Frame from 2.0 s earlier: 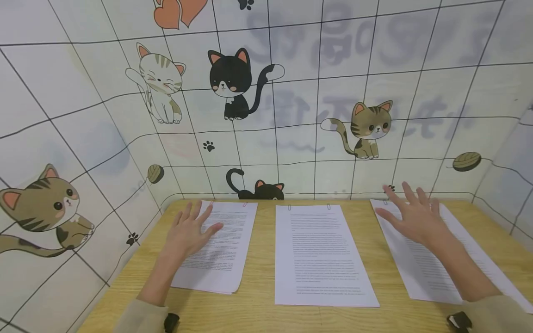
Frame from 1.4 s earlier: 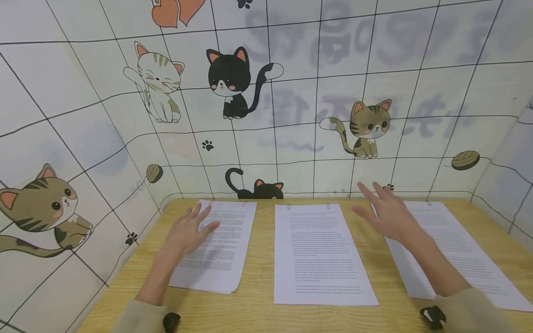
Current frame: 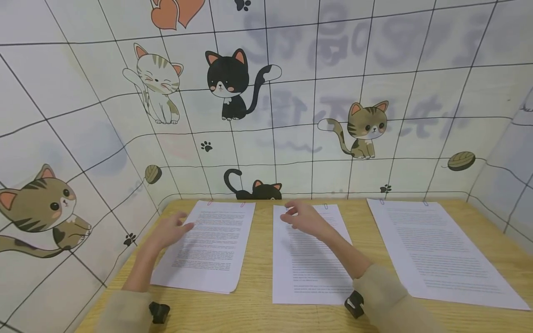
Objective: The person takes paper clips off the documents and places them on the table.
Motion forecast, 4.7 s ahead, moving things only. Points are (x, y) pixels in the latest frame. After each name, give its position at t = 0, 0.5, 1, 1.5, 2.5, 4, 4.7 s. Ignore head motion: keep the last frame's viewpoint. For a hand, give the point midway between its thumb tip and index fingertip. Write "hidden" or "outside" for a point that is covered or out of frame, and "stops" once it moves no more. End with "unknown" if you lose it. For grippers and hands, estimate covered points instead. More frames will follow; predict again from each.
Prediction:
stack of printed white pages: (212, 245) (212, 245) (213, 244) (213, 246) (212, 246) (244, 232) (281, 237)
pink paper clip: (242, 205) (242, 205) (242, 205) (244, 206) (244, 200) (269, 168) (303, 169)
pink paper clip: (209, 203) (209, 203) (209, 203) (208, 207) (208, 195) (222, 171) (249, 170)
left hand: (192, 221) (183, 227) (181, 234) (183, 242) (184, 234) (216, 215) (249, 224)
right hand: (287, 212) (264, 225) (252, 233) (252, 233) (249, 234) (281, 214) (316, 218)

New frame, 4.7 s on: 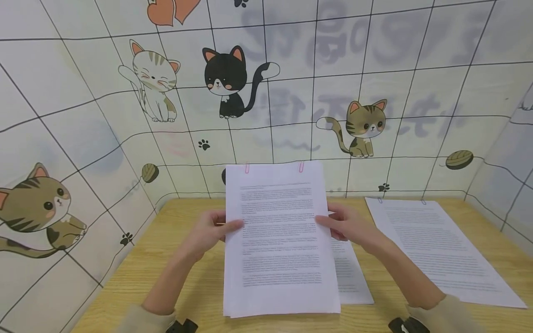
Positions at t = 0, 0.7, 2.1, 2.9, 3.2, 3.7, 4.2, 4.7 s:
stack of printed white pages: (279, 236) (292, 235) (299, 254) (299, 255) (292, 252) (291, 250) (289, 247) (287, 244)
pink paper clip: (301, 167) (317, 169) (345, 198) (348, 196) (362, 194) (358, 193) (366, 205) (366, 224)
pink paper clip: (247, 168) (260, 170) (281, 186) (282, 186) (275, 183) (271, 180) (266, 177) (262, 174)
left hand: (247, 224) (261, 224) (269, 233) (267, 234) (263, 231) (260, 229) (258, 227) (256, 225)
right hand: (315, 217) (331, 218) (353, 195) (357, 192) (369, 186) (370, 188) (370, 202) (370, 222)

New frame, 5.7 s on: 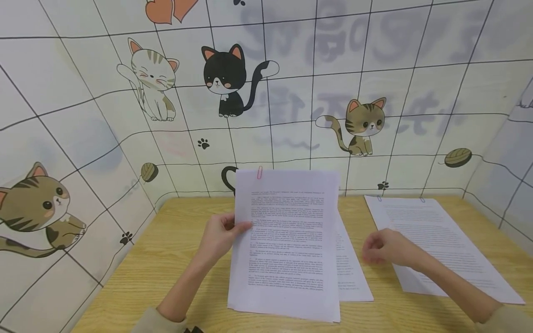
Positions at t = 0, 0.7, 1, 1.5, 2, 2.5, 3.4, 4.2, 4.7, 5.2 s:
stack of printed white pages: (286, 240) (286, 241) (286, 241) (287, 239) (288, 240) (289, 241) (290, 251) (289, 255) stops
pink paper clip: (260, 172) (259, 173) (260, 173) (260, 172) (262, 173) (267, 175) (281, 189) (285, 195) stops
left hand: (254, 223) (255, 223) (255, 224) (256, 223) (257, 224) (259, 224) (263, 229) stops
right hand: (369, 256) (373, 260) (372, 248) (365, 214) (348, 189) (328, 180) (300, 184) (293, 194) stops

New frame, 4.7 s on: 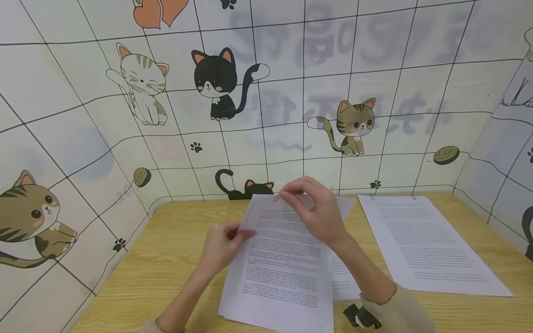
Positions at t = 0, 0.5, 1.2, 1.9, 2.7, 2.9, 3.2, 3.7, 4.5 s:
pink paper clip: (277, 197) (279, 194) (298, 181) (325, 193) (354, 209) (359, 214) (364, 226) (366, 249) (372, 262)
right hand: (285, 196) (287, 193) (307, 180) (331, 192) (359, 207) (363, 212) (367, 224) (370, 247) (375, 258)

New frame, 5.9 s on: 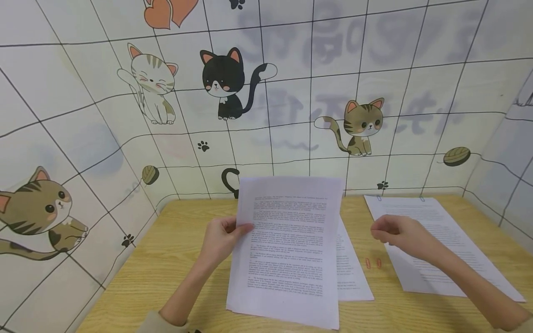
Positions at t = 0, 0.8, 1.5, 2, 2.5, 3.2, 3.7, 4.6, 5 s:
stack of printed white pages: (286, 246) (287, 242) (291, 240) (291, 238) (289, 232) (259, 218) (238, 220) (217, 233) (213, 244)
left hand: (256, 226) (255, 226) (257, 225) (257, 225) (252, 226) (226, 210) (208, 206) (194, 216) (189, 228)
right hand: (375, 235) (339, 227) (336, 233) (335, 229) (331, 219) (302, 218) (283, 219) (256, 232) (254, 240)

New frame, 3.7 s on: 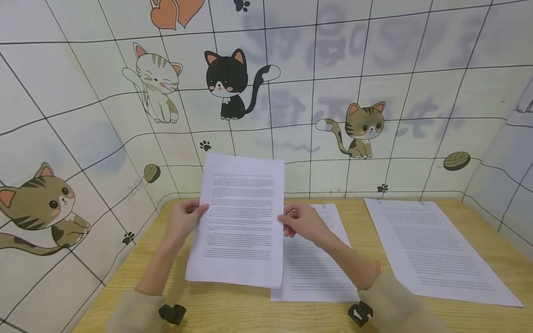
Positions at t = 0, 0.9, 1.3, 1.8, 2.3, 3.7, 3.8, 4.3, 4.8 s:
stack of printed white pages: (239, 219) (217, 232) (214, 243) stops
left hand: (210, 206) (195, 215) (190, 227) (183, 234) (183, 233) (240, 221) (244, 222) (260, 230) (269, 234)
right hand: (283, 220) (256, 232) (254, 239) (251, 243) (254, 239) (303, 214) (310, 215) (339, 219) (350, 227)

